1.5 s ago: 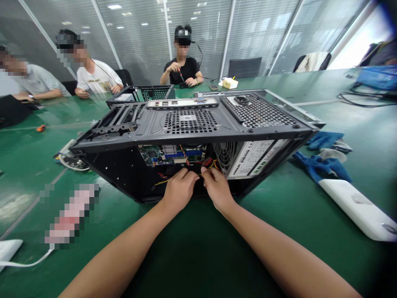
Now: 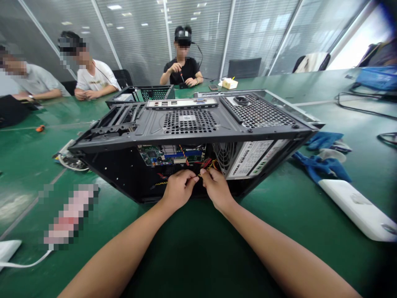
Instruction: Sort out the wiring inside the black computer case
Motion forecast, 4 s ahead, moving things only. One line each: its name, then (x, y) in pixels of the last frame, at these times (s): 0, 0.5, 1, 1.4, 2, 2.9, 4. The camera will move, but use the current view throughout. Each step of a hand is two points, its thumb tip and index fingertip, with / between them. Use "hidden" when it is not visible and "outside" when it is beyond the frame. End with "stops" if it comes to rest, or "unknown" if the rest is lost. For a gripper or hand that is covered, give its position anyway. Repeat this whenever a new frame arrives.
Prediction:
right hand: (202, 169)/(206, 180) (201, 168)/(205, 179) (201, 169)/(205, 180) (201, 169)/(205, 180) (201, 168)/(202, 176) (202, 167)/(203, 174) (202, 165)/(200, 174)

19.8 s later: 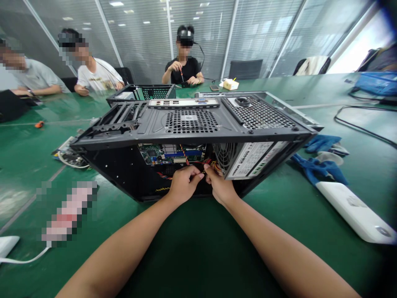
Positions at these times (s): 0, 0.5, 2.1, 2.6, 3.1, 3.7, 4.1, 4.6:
black computer case: (197, 145) (197, 145) (197, 145) (197, 145) (197, 145) (197, 145) (197, 145) (189, 152)
yellow and black twisted cable: (203, 173) (203, 173) (202, 173) (203, 173) (204, 174) (200, 182) (196, 195) (176, 215)
left hand: (201, 175)/(200, 178) (202, 176)/(199, 179) (201, 174)/(201, 180) (203, 174)/(201, 179) (202, 176)/(201, 179) (197, 177)/(198, 178) (198, 192)/(201, 189) (135, 191)/(97, 182)
right hand: (205, 165)/(211, 172) (205, 165)/(210, 172) (206, 164)/(209, 172) (205, 165)/(209, 171) (206, 165)/(207, 171) (204, 178)/(202, 176) (225, 200)/(220, 198) (235, 203)/(269, 181)

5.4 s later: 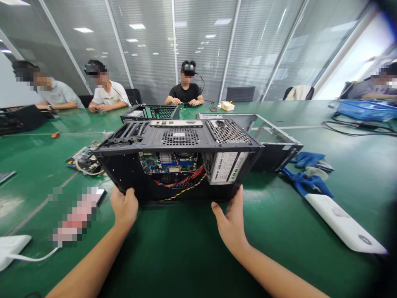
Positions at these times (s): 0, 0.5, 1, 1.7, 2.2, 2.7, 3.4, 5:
black computer case: (179, 159) (165, 161) (154, 162) (145, 163) (141, 163) (136, 162) (142, 153) (149, 146)
right hand: (214, 203)/(240, 183) (207, 206)/(229, 185) (204, 210)/(222, 186) (201, 214)/(218, 187) (200, 214)/(216, 188) (195, 215)/(211, 187) (185, 192)/(204, 172) (193, 166)/(195, 161)

